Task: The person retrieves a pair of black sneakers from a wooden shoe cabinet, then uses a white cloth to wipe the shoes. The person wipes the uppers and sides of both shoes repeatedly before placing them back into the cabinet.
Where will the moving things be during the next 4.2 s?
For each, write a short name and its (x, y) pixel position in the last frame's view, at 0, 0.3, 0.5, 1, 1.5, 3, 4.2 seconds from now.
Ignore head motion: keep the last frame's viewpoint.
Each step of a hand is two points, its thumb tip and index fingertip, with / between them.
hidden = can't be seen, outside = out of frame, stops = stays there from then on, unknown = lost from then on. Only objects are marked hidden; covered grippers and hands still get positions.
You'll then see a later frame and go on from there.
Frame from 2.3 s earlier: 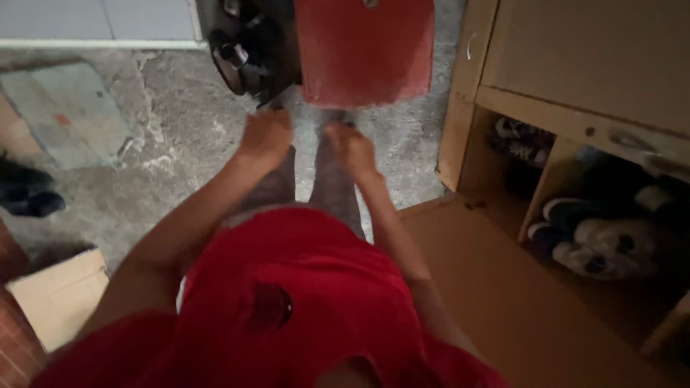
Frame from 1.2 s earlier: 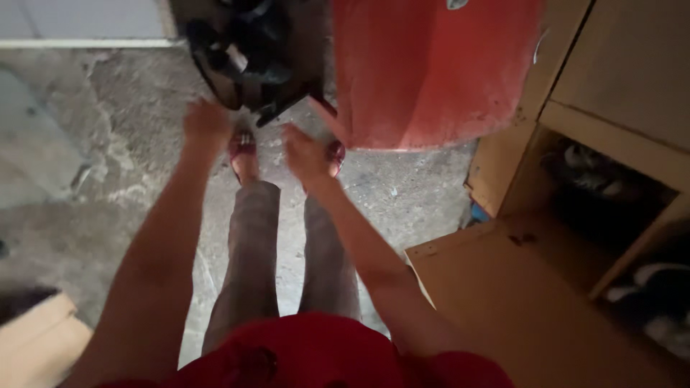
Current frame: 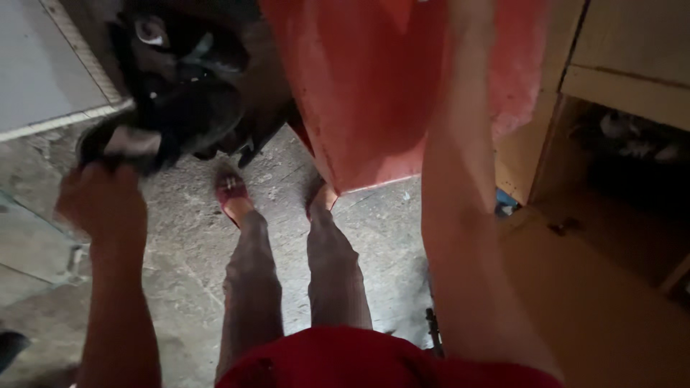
black sneaker: (164, 129) (329, 133) (420, 62) (404, 41) (404, 28) (588, 291) (571, 330)
black sneaker: (183, 45) (183, 45) (183, 45) (183, 45) (236, 39) (470, 142) (524, 201)
white cloth: (134, 141) (294, 149) (408, 65) (403, 48) (423, 41) (595, 342) (556, 290)
left hand: (117, 179)/(111, 184) (243, 176)/(233, 187) (370, 108)/(357, 120) (322, 118)/(315, 90) (203, 55)/(200, 33) (426, 166)/(415, 147) (491, 196)/(481, 180)
right hand: outside outside (486, 82)/(498, 68) (414, 80)/(414, 81) (356, 128)/(411, 91) (395, 233)/(416, 232) (439, 244)/(448, 246)

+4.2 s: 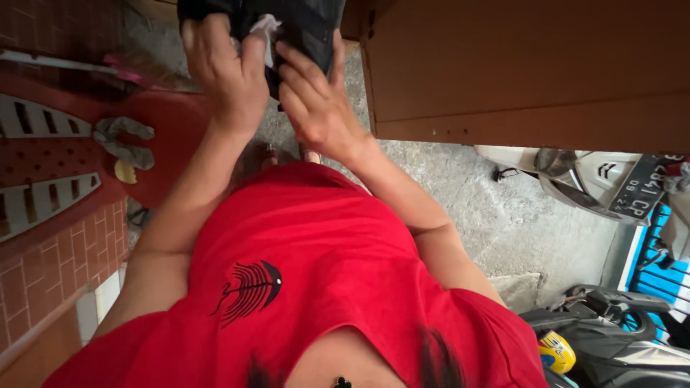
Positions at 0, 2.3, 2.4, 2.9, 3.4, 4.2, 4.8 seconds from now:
black sneaker: (302, 32) outside outside (351, 20) outside outside outside
black sneaker: (224, 15) outside outside outside outside outside outside
white cloth: (265, 32) outside outside outside outside stops
left hand: (256, 30)/(236, 36) outside outside outside (289, 9)/outside (289, 1)/outside outside
right hand: (289, 98)/(286, 92) outside outside (361, 12)/outside outside outside (326, 16)/(334, 9)

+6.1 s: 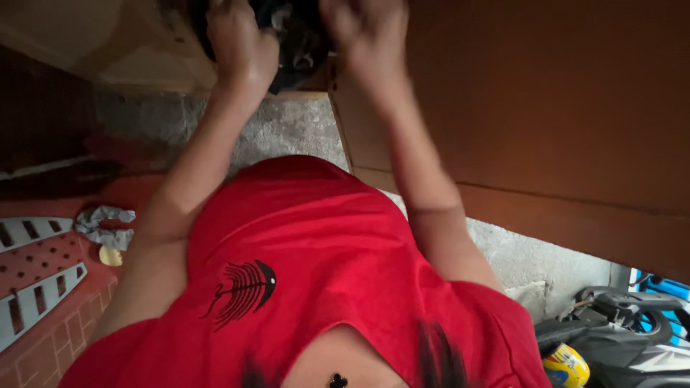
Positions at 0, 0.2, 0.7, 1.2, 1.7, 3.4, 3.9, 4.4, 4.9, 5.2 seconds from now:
black sneaker: (302, 45) (313, 27) (321, 22) (316, 20) (317, 24) (317, 48) (317, 95) (307, 81) (297, 68) (309, 80)
black sneaker: (235, 17) (236, 16) (243, 14) (244, 11) (238, 11) (228, 19) (241, 12) (248, 16) (234, 29) (225, 37)
white cloth: (281, 18) (290, 17) hidden hidden hidden (206, 29) (228, 32) (238, 12) (228, 20) (222, 24)
left hand: (257, 29)/(248, 0) (263, 29)/(256, 6) (257, 25)/outside (255, 28)/outside (257, 21)/(255, 3) outside (223, 5)/(220, 14) (231, 5)/outside unknown
right hand: (346, 19)/(342, 16) (305, 85)/(288, 58) (287, 29)/(288, 17) (298, 61)/(288, 52) (300, 63)/(290, 33) outside (293, 27)/outside unknown

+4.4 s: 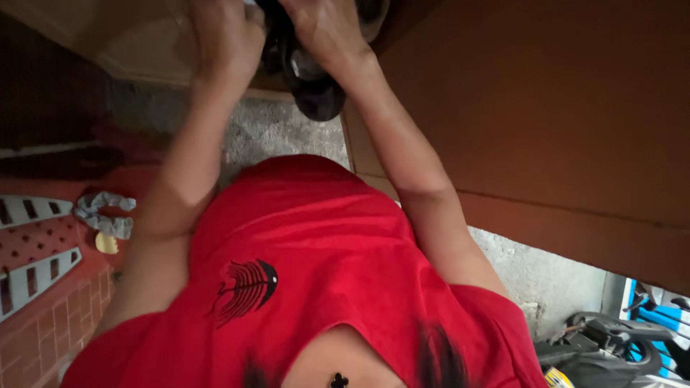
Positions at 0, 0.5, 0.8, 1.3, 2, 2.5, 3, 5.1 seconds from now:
black sneaker: (318, 85) (309, 72) (321, 84) (321, 118) (321, 102) (324, 96) (329, 93) (323, 93)
black sneaker: (264, 19) (248, 31) (240, 38) (268, 33) (263, 30) (261, 13) (258, 10) (265, 20)
white cloth: (254, 15) (244, 22) (238, 25) (256, 16) (269, 21) (273, 31) hidden hidden

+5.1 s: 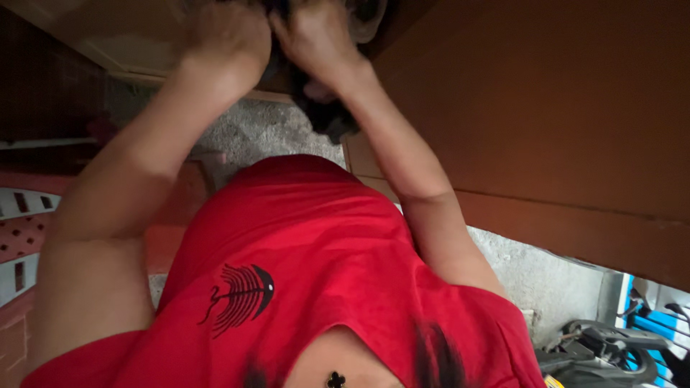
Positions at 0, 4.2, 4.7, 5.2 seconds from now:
black sneaker: (321, 97) hidden (308, 80) (306, 78)
black sneaker: (264, 22) hidden hidden (284, 7)

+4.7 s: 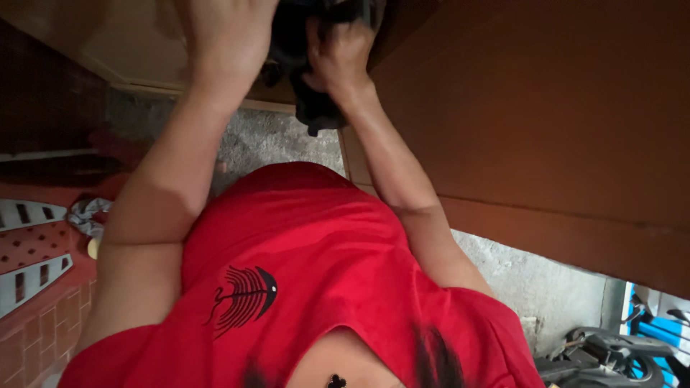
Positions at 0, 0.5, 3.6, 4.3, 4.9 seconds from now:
black sneaker: (316, 92) (315, 90) hidden (335, 26) (334, 16)
black sneaker: hidden (294, 24) (290, 38) (267, 18) (261, 14)
right hand: (315, 16)/(328, 14) (328, 15)/outside unknown

